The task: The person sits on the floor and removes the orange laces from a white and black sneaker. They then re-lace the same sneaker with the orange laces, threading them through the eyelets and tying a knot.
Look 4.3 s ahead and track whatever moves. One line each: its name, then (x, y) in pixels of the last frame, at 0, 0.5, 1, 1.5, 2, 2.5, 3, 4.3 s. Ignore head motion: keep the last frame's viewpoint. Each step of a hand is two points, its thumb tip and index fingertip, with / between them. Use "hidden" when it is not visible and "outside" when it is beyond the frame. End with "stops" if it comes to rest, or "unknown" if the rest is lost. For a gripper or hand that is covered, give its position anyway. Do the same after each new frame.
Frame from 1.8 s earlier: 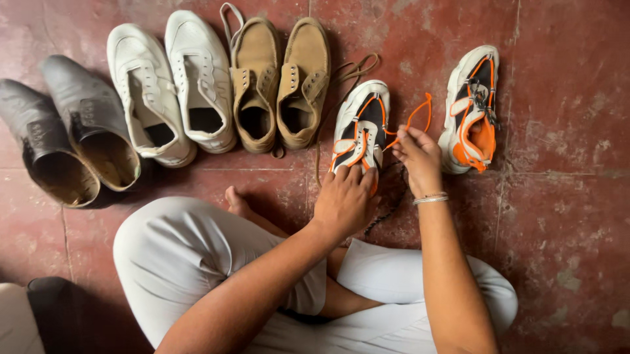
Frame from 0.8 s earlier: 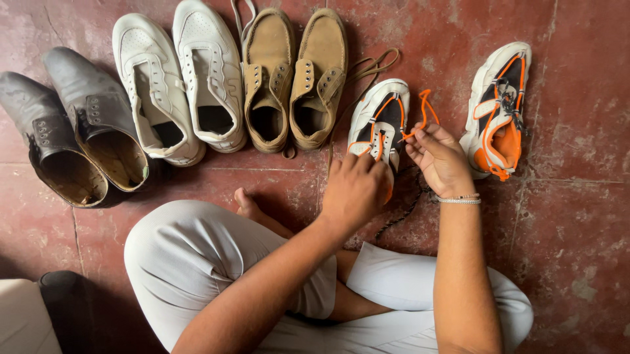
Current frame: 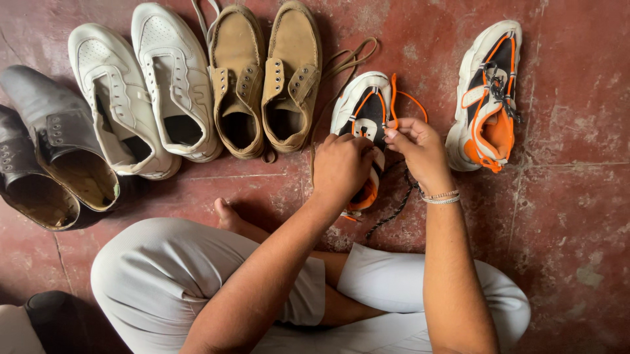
right hand: (391, 131)/(388, 126) (383, 140)/(383, 135) (381, 141)/(381, 137) (384, 142)/(382, 138) (380, 139)/(381, 135) (378, 139)/(379, 135) (380, 140)/(381, 141) (380, 142)/(380, 141)

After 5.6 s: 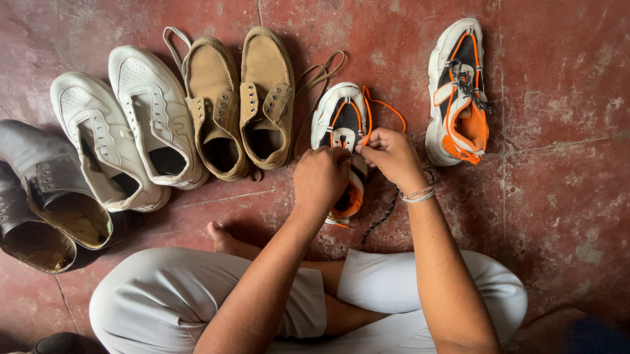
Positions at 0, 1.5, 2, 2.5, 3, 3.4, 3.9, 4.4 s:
orange shoelace: (370, 108) (371, 104) (371, 103) (372, 166) (376, 241) (379, 242) (381, 256) (394, 293)
left hand: (348, 161)/(345, 155) (348, 161)/(341, 157) (350, 159)/(343, 158) (375, 239)/(362, 228) (349, 248)/(341, 240) (339, 212)/(341, 206) (335, 248)/(332, 237) (323, 330)/(314, 318)
right hand: (360, 147)/(361, 147) (359, 152)/(358, 152) (358, 147)/(356, 148) (377, 223)/(370, 212) (396, 353)/(383, 341) outside outside (485, 350)/(443, 350)

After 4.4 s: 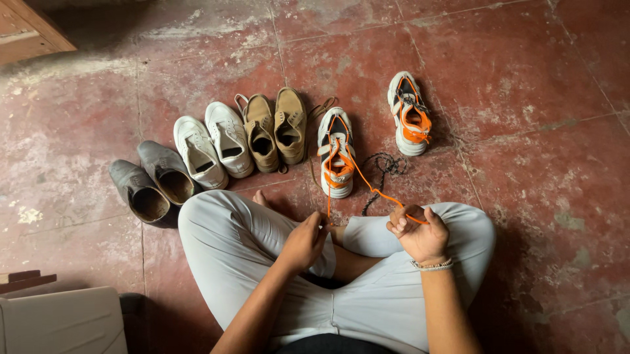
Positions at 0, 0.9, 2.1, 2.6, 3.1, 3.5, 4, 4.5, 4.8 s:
white, black and orange sneaker: (336, 152) (336, 152) (336, 152) (337, 167) (360, 153) (350, 151) stops
orange shoelace: (364, 181) (360, 184) (354, 204) (343, 205) (347, 197) (342, 195) (366, 192) (365, 201) (363, 200)
left hand: (328, 228)/(322, 223) (329, 240)/(325, 234) (357, 267)/(352, 263) (353, 250)/(345, 254) (346, 235)/(339, 238) (344, 238)/(338, 239) (341, 239)/(340, 236) (346, 243)/(334, 242) (348, 255)/(335, 251)
right hand: (432, 209)/(408, 221) (402, 196)/(373, 207) (361, 210)/(361, 215) (357, 182)/(363, 196) (365, 175)/(358, 187) (363, 169)/(359, 184) (374, 227)/(384, 201) (368, 256)/(368, 250) (365, 243)/(362, 237)

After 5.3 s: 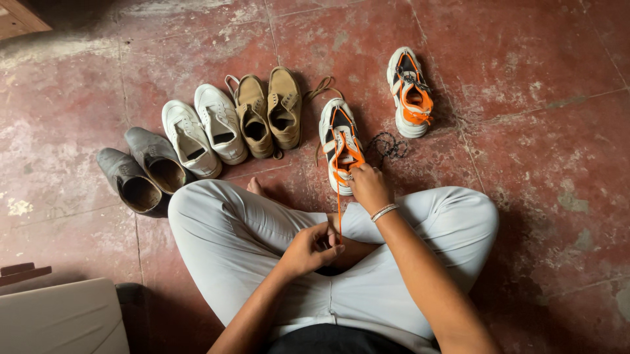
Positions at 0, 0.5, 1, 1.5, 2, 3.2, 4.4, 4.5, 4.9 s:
orange shoelace: (339, 197) (341, 203) (365, 183) (364, 195) (362, 194) (357, 156) (352, 167) stops
left hand: (341, 248)/(329, 246) (345, 279)/(336, 271) (344, 267)/(341, 262) (359, 248)/(364, 243) (357, 248)/(358, 243) (334, 187)/(331, 186) (340, 190)/(340, 184) stops
right hand: (347, 182)/(354, 176) (345, 173)/(352, 172) (374, 214)/(372, 211) (383, 246)/(368, 236) (373, 259)/(369, 246) (373, 176)/(372, 175) (371, 180)/(369, 179) (370, 180)/(370, 178) (365, 180)/(364, 179)

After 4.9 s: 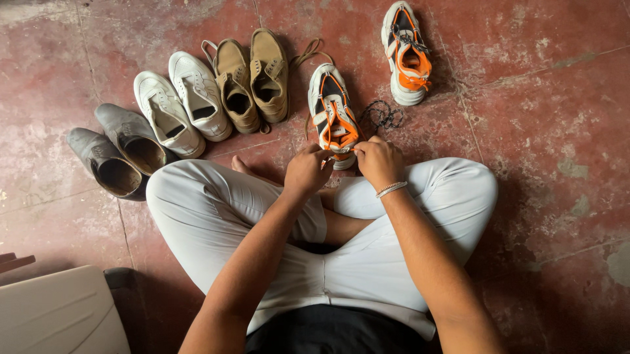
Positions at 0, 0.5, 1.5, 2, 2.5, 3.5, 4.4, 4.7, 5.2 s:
left hand: (331, 162)/(333, 153) (331, 157)/(332, 151) (334, 157)/(333, 151) (337, 160)/(337, 153) (334, 164)/(330, 162) (313, 156)/(319, 152) (333, 159)/(335, 153) stops
right hand: (357, 150)/(357, 148) (352, 151)/(354, 145) (349, 149)/(349, 148) (347, 150)/(348, 149) (352, 154)/(347, 148) (349, 157)/(345, 152) stops

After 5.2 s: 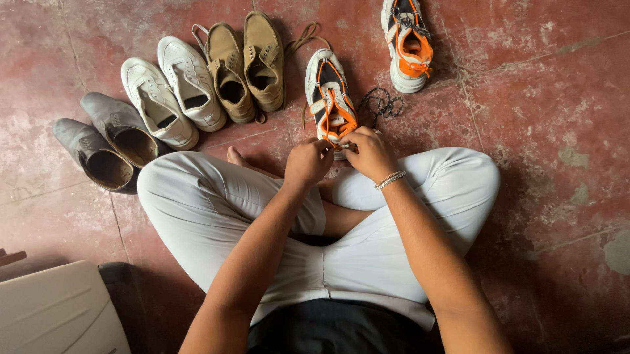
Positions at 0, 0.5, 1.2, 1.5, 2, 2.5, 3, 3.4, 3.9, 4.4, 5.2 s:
left hand: (331, 151)/(330, 147) (334, 149)/(331, 148) (331, 140)/(331, 142) (326, 137)/(328, 140) (327, 136)/(328, 139) (327, 150)/(322, 147) (328, 147)/(326, 146) (329, 146)/(327, 144) (328, 150)/(329, 145) (331, 146)/(328, 143) (334, 149)/(331, 143)

